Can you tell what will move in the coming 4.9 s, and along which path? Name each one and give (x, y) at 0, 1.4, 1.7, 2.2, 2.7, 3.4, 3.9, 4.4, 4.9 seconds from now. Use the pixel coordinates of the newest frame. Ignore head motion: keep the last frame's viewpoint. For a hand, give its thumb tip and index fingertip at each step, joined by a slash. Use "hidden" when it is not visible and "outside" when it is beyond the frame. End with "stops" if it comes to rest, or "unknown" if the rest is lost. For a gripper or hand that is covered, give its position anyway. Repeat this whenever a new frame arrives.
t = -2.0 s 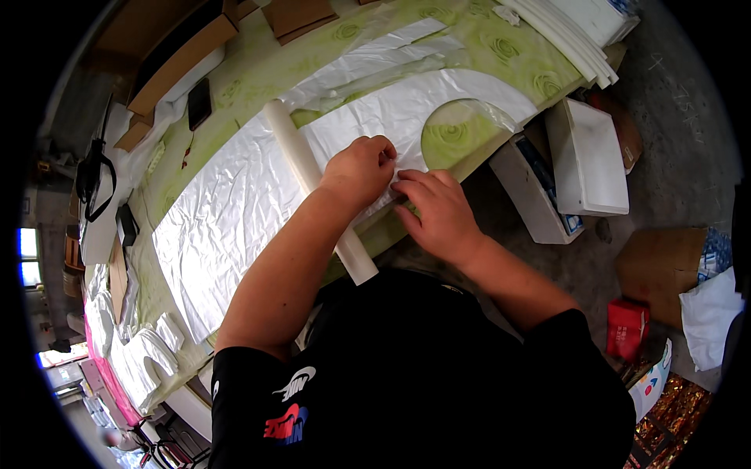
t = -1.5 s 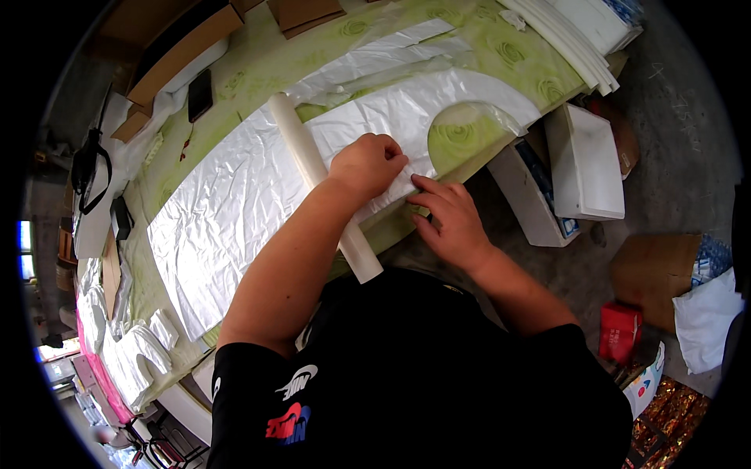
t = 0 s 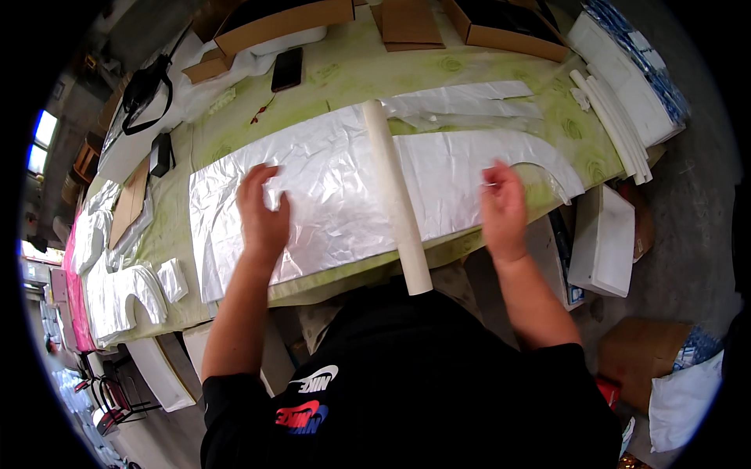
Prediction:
white foam tube: (397, 195) (324, 210) (321, 213) (321, 213) (307, 218) (262, 232) (240, 232) (196, 250) (264, 218)
thin white plastic apron: (350, 185) (315, 198) (308, 202) (314, 201) (280, 207) (251, 216) (234, 226) (191, 236) (253, 203)
left hand: (284, 198)/(278, 172) (344, 234)/(340, 207) (332, 237)/(330, 210) (329, 236)/(324, 209) (319, 228)/(330, 216) (283, 274)/(293, 255) (259, 288)/(250, 273) (228, 245)/(193, 227) (267, 214)/(231, 189)
right hand: (482, 188)/(494, 162) (371, 126)/(384, 105) (523, 105)/(543, 96) (369, 155)/(372, 121) (313, 266)/(304, 259) (295, 326)/(289, 327) (338, 310)/(327, 308) (351, 303)/(342, 300) (333, 286)/(312, 249)

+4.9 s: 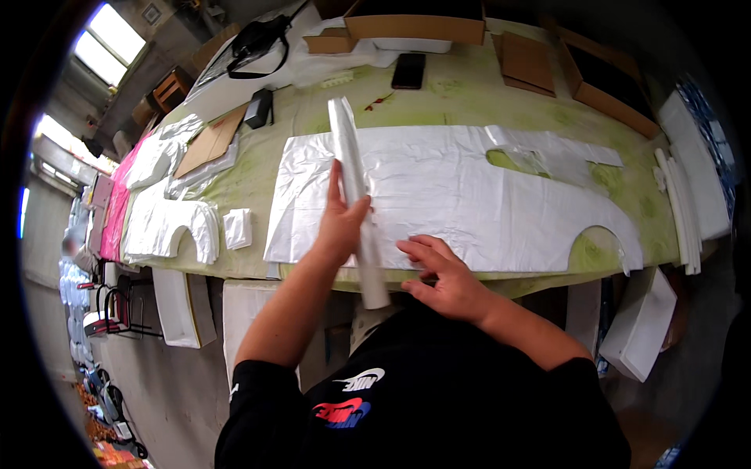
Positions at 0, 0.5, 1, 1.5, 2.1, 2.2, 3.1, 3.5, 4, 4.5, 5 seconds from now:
white foam tube: (358, 200) (443, 235) (445, 236) (492, 288) (527, 286) (519, 279) (507, 154) stops
thin white plastic apron: (354, 183) (432, 218) (436, 221) (444, 223) (459, 224) (458, 217) (447, 230) (435, 212) (434, 224) (435, 264) (425, 244)
left hand: (364, 198)/(334, 163) (409, 169)/(388, 150) (396, 154)/(396, 157) (395, 156)/(389, 155) (450, 277)/(473, 240) (445, 297)/(474, 263) (446, 287)/(474, 258) (437, 248)/(413, 188) (455, 262)/(439, 207) (415, 282)/(436, 260) (411, 254)/(405, 255)
right hand: (411, 286)/(404, 245) (471, 309)/(464, 264) (475, 310)/(483, 253) (536, 388)/(544, 351) (564, 356)/(574, 329) (564, 342)/(573, 312) (459, 280)/(454, 263) (451, 223)/(460, 224) (451, 230)/(460, 211) (467, 289)/(457, 267) (441, 247)/(454, 249)

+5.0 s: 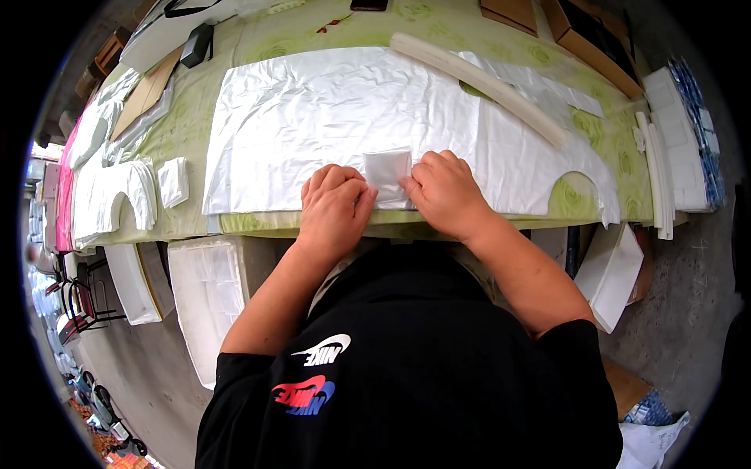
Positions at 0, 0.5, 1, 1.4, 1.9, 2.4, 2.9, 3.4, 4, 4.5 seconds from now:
white foam tube: (483, 84) (483, 84) (483, 84) (483, 84) (483, 84) (486, 93) (454, 161) (430, 161) stops
thin white plastic apron: (387, 179) (395, 178) (364, 210) (336, 234) (175, 178) stops
thin white plastic apron: hidden hidden hidden hidden hidden (394, 140) (394, 140) (450, 135) (456, 118) (364, 136)
left hand: (371, 192)/(364, 193) (405, 207)/(396, 153) (356, 237)/(360, 234) (316, 229)/(307, 206) (159, 177)/(150, 164) (297, 161)/(295, 131) (505, 205)/(523, 180) (519, 190)/(511, 180) (519, 107)/(513, 99) (300, 108)/(292, 89)
right hand: (405, 183)/(420, 185) (404, 168)/(414, 155) (379, 216)/(375, 183) (366, 214)/(359, 198) (394, 203)/(391, 193) (529, 153)/(527, 120) (473, 226)/(494, 193) (506, 237)/(513, 217) (491, 171)/(502, 118) (457, 213)/(453, 190)

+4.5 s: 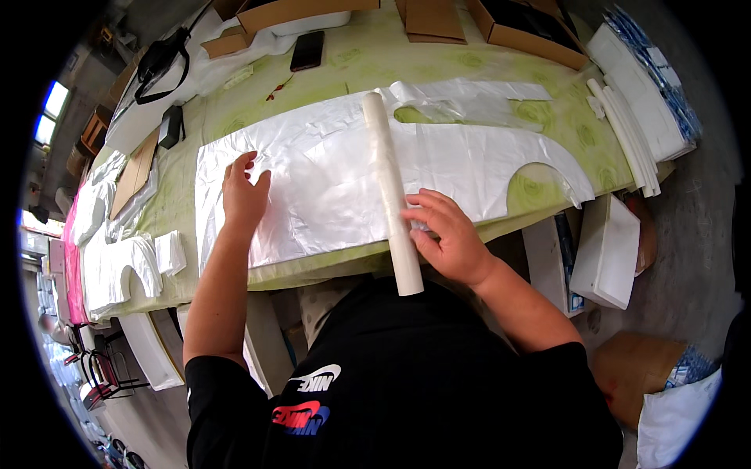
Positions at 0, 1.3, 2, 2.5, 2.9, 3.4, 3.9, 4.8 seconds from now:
white foam tube: (391, 191) (344, 199) (333, 201) (324, 202) (299, 210) (251, 218) (212, 230) (304, 191)
thin white plastic apron: (340, 182) (341, 179) (333, 177) (326, 176) (312, 180) (271, 190) (226, 204) (299, 167)
left hand: (265, 172)/(256, 157) (363, 218)/(364, 191) unknown
right hand: (416, 236)/(406, 215) (360, 171)/(351, 152) (478, 117)/(485, 91) (316, 243)/(292, 217) (307, 264)/(296, 259) (267, 291)/(253, 291) (302, 313)/(292, 312) (323, 255)/(310, 213)

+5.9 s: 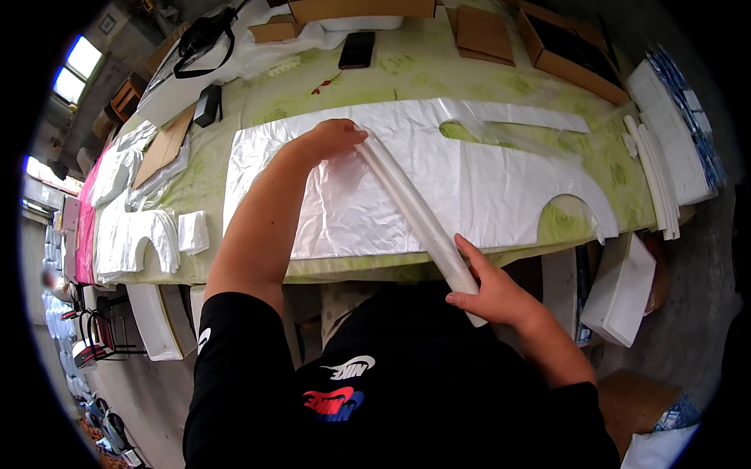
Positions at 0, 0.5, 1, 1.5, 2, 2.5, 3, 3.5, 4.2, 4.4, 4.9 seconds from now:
white foam tube: (420, 220) (482, 291) (477, 232) (462, 137) (469, 132) stops
thin white plastic apron: (407, 203) (415, 202) (419, 214) (420, 211) (413, 219) (408, 200) (402, 235) (395, 218) (398, 211) (377, 248) (205, 240)
left hand: (368, 136)/(358, 140) (369, 139)/(358, 134) (430, 282)/(447, 235) (409, 276)/(445, 266) (404, 242)/(389, 183) (430, 241)/(420, 183) (390, 268)/(407, 228) (380, 231)/(378, 210) (400, 268)/(397, 233) (374, 290)/(379, 281) (206, 230)/(194, 219)
right hand: (450, 298)/(457, 237) (529, 390)/(528, 363) (536, 295)/(540, 262) (516, 174)/(515, 145) (421, 231)/(423, 227) (421, 201)/(430, 186) (431, 276)/(427, 253) (413, 225)/(421, 226) (412, 218)/(413, 188) (391, 251)/(391, 223) (393, 267)/(385, 255)

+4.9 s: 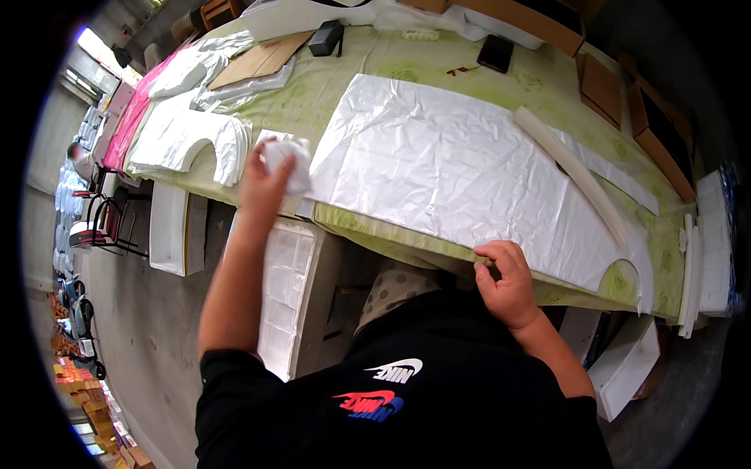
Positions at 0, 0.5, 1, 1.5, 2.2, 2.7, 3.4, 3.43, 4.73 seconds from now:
white foam tube: (577, 171) (577, 171) (552, 215) (538, 210) (538, 210) (538, 210) (527, 198) (525, 199) (481, 188)
thin white plastic apron: (287, 165) (262, 155) (274, 152) stops
thin white plastic apron: (458, 170) (458, 170) (458, 170) (492, 188) (509, 191) (445, 181) (466, 185) (466, 186) (457, 179)
left hand: (291, 156)/(278, 140) (256, 144)/(254, 133) (445, 179)/(463, 147) (578, 264)/(580, 246) (593, 252)/(596, 228) (442, 140)/(434, 125) (512, 206)/(534, 181) (513, 207)/(532, 186) (484, 218)/(498, 188)
right hand: (480, 266)/(479, 252) (578, 218)/(588, 198) (534, 266)/(560, 228) (571, 276)/(567, 272) (601, 252)/(621, 233) (537, 278)/(548, 255) (505, 276)/(506, 256) (510, 268)/(513, 249) (525, 175)/(542, 153)

